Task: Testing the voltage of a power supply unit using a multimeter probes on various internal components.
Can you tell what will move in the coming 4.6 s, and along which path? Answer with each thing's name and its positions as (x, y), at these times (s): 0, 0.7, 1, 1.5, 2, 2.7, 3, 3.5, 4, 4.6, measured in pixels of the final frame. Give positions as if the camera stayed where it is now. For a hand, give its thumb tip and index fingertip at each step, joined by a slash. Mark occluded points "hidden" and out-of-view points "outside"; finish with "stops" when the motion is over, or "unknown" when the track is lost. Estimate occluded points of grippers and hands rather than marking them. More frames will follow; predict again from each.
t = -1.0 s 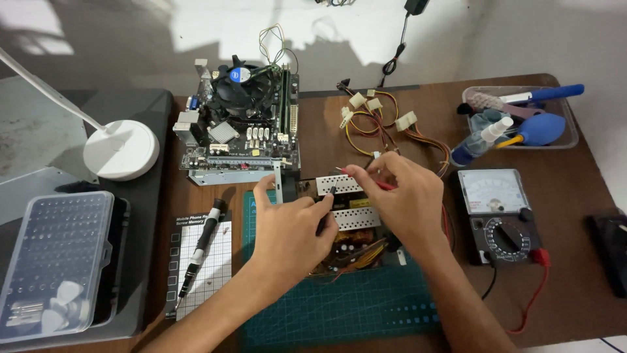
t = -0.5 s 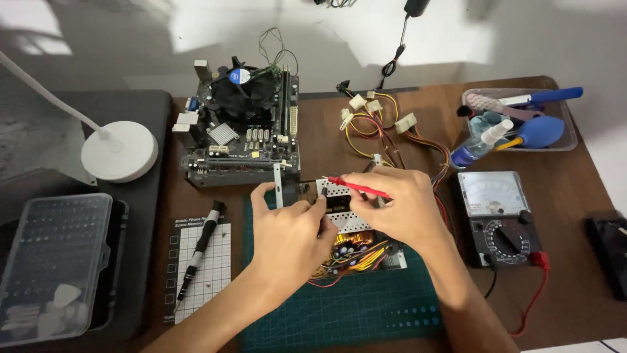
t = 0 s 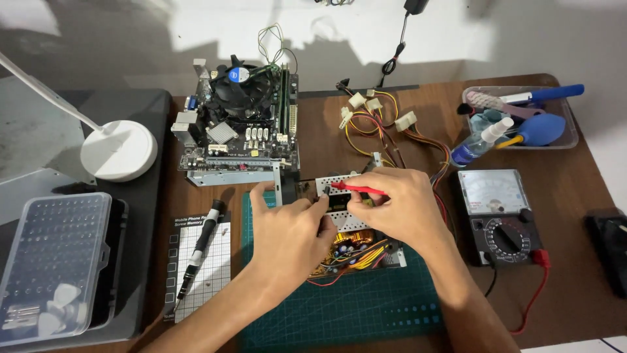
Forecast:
red multimeter probe: (362, 189) (364, 188) (363, 188) (362, 187) (359, 186) (360, 181) (352, 189) (346, 190) (344, 193) (345, 187)
black multimeter probe: (322, 218) (318, 218) (319, 219) (320, 213) (317, 222) (311, 235) (305, 236) hidden hidden hidden
left hand: (318, 217)/(325, 204) (318, 217)/(321, 206) (317, 218)/(321, 206) (316, 213)/(319, 204) (288, 222)/(299, 245) (313, 225)/(302, 240) (302, 235)/(286, 251) (298, 242)/(284, 263) (294, 242)/(284, 264) (297, 233)/(287, 254)
right hand: (353, 189)/(343, 185) (354, 191)/(349, 191) (354, 189)/(351, 192) (357, 194)/(354, 188) (361, 192)/(361, 196) (356, 187)/(349, 180) (343, 195)/(346, 198) (348, 200)/(345, 201) (349, 203)/(359, 201) (348, 198)/(344, 202)

